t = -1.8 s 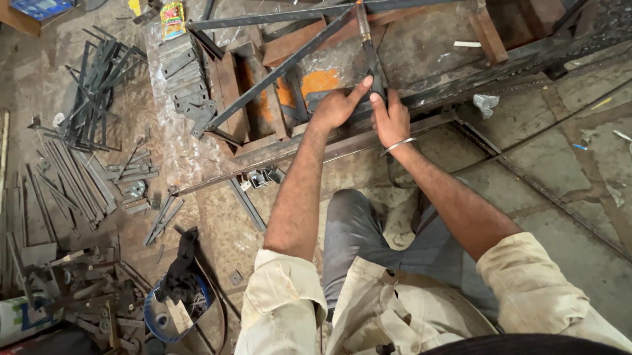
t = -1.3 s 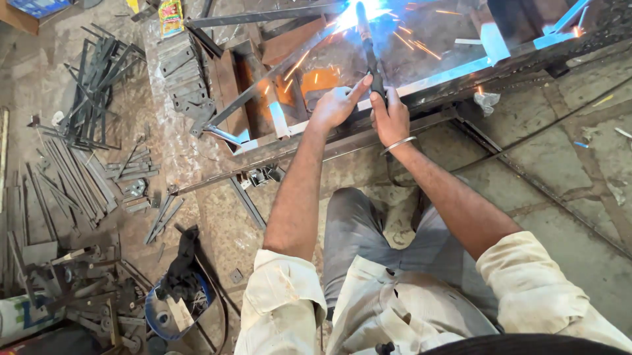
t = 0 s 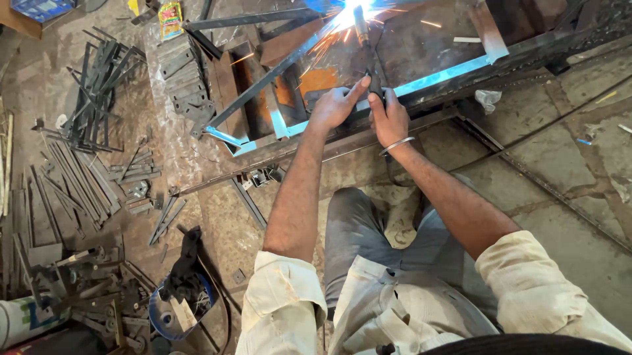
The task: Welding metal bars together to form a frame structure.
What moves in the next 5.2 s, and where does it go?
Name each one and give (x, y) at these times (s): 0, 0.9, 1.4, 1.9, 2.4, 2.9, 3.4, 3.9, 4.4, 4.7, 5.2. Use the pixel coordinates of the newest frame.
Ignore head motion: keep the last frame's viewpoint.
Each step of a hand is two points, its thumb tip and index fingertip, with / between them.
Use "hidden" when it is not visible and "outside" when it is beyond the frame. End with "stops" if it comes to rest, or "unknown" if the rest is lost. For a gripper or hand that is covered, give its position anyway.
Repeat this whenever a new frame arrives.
left hand: (366, 82)/(352, 105) (367, 83)/(350, 105) (367, 83)/(353, 104) (367, 83)/(351, 105) (369, 84)/(349, 105) (369, 82)/(357, 91) (369, 82)/(356, 95) (369, 82)/(349, 104) (369, 83)/(348, 107) (369, 83)/(349, 104) (371, 85)/(356, 103)

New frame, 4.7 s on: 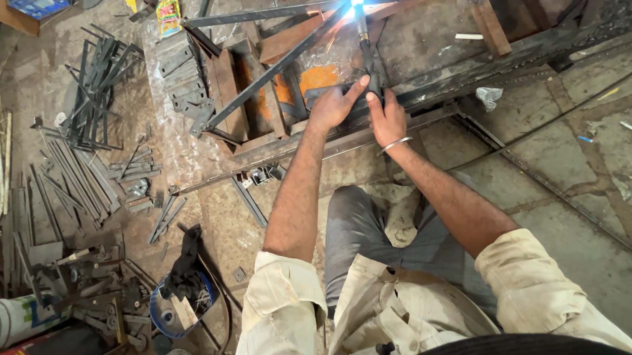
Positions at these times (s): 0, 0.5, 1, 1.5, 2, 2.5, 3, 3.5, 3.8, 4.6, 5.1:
left hand: (365, 81)/(346, 103) (367, 83)/(353, 102) (364, 83)/(347, 104) (364, 83)/(354, 91) (366, 84)/(352, 105) stops
right hand: (369, 94)/(378, 92) (374, 98)/(376, 95) (372, 97)/(375, 101) (371, 97)/(375, 97) (374, 97)/(375, 95) (372, 96)/(374, 96) (371, 96)/(373, 99) (371, 96)/(373, 101) (371, 97)/(373, 101) (370, 97)/(373, 104) (377, 99)/(379, 94)

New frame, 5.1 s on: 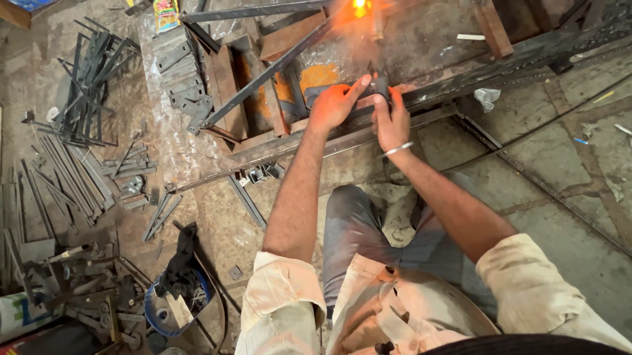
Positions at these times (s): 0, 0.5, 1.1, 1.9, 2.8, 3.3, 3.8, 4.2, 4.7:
black MIG welding torch with cable: (380, 79) (467, 91) outside hidden hidden hidden (300, 95) (346, 206) (373, 256)
left hand: (366, 81)/(353, 102) (379, 95)/(357, 99) (541, 110)/(515, 96) outside outside (594, 135)/(579, 163) (495, 180)/(482, 190) (406, 265)/(403, 272) (379, 273)/(392, 270)
right hand: (379, 96)/(380, 91) (462, 112)/(454, 109) outside unknown

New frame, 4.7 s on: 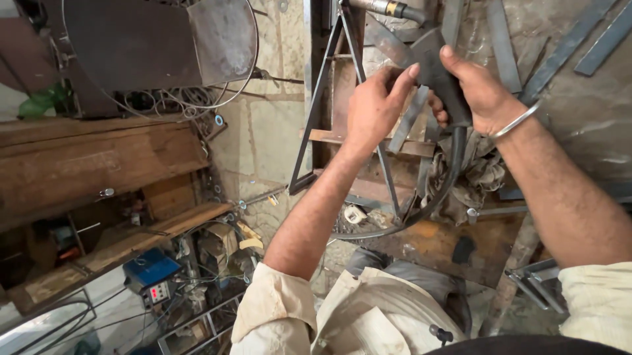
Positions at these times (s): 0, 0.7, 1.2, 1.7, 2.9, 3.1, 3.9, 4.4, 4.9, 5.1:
black MIG welding torch with cable: (436, 67) (418, 69) (410, 73) (409, 67) (405, 74) (407, 76) (416, 88) (416, 89) (421, 91) (421, 92)
left hand: (416, 69)/(405, 79) (409, 68)/(393, 85) (401, 71)/(392, 82) (400, 67)/(388, 79) (396, 75)/(384, 84) (399, 76)/(385, 85) (407, 87)/(391, 96) (407, 87)/(393, 95) (413, 91)/(397, 100) (412, 92)/(397, 100)
right hand: (449, 48)/(429, 82) (425, 49)/(415, 85) (417, 53)/(410, 89) (416, 48)/(408, 83) (412, 55)/(406, 93) (415, 56)/(408, 94) (423, 69)/(415, 106) (424, 69)/(415, 106) (430, 72)/(417, 108) (430, 73)/(417, 108)

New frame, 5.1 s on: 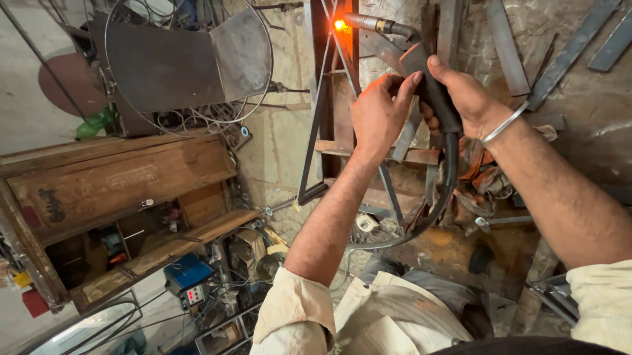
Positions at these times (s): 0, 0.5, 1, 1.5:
black MIG welding torch with cable: (427, 77) (426, 92) (522, 134) (617, 279)
left hand: (419, 76)/(403, 86) (419, 91)/(403, 100) (434, 138)/(421, 123) (430, 214)/(425, 196)
right hand: (436, 57)/(422, 95) (436, 74)/(422, 108) (558, 122)/(496, 140) outside/(587, 269)

